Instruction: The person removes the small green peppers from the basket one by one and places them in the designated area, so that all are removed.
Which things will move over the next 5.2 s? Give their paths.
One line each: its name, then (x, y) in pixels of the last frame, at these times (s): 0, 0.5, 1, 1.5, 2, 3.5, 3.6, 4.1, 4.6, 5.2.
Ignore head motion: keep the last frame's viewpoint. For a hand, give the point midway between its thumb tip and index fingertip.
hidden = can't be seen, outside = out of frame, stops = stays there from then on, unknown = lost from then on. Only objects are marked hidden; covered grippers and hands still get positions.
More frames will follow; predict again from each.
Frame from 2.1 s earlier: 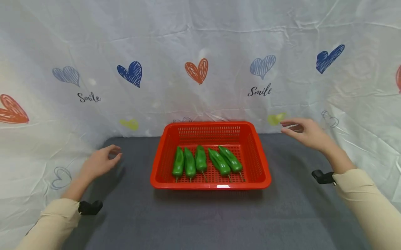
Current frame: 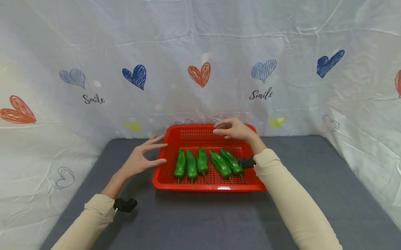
small green pepper: (232, 162) (232, 162) (232, 162) (232, 162) (232, 162) (229, 161) (228, 160) (225, 153) (223, 147) (230, 143)
right hand: (213, 130) (213, 139) (215, 144) (217, 148) (219, 149) (217, 146) (217, 145) (216, 138) (217, 131) (224, 125)

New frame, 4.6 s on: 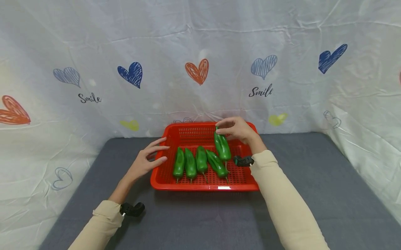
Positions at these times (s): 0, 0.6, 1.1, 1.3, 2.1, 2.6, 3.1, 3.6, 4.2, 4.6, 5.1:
small green pepper: (222, 146) (230, 142) (242, 143) (252, 143) (273, 141) (283, 140) (280, 146) (276, 149) (272, 151) stops
right hand: (216, 129) (223, 123) (235, 123) (244, 122) (267, 122) (279, 123) (276, 130) (272, 133) (267, 136) (269, 137) (276, 128)

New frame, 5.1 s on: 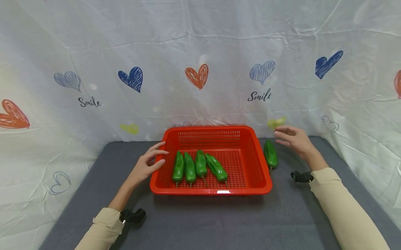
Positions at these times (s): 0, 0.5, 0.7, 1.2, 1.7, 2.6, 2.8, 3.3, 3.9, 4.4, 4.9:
right hand: (275, 132) (265, 123) (259, 121) (243, 116) (225, 119) (207, 133) (206, 135) (204, 144) (207, 153) (207, 157) (207, 157)

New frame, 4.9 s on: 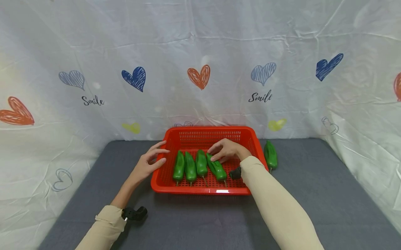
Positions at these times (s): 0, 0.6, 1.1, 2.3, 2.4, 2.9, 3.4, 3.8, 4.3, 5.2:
small green pepper: (217, 168) (217, 166) (216, 158) (222, 146) (224, 146) (235, 145) (250, 143) (261, 141) (274, 141) (284, 150)
right hand: (208, 157) (210, 154) (209, 146) (217, 132) (219, 132) (232, 130) (247, 128) (258, 126) (273, 128) (282, 138)

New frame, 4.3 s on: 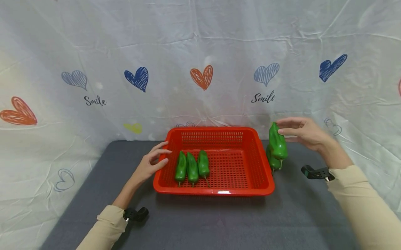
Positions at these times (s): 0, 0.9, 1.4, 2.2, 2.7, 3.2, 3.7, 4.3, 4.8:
small green pepper: (278, 142) (287, 151) (288, 158) stops
right hand: (276, 129) (285, 139) (286, 145) (287, 147) (292, 146) (295, 142) (287, 141) (276, 137) (259, 130)

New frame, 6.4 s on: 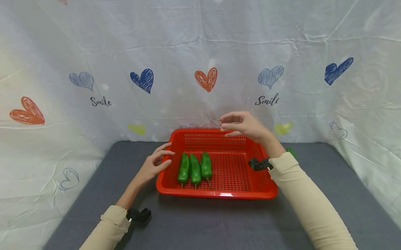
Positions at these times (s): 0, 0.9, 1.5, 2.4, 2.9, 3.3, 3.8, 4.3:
right hand: (220, 124) (206, 137) (205, 143) (208, 152) (205, 152) (203, 153) (199, 154) (198, 156)

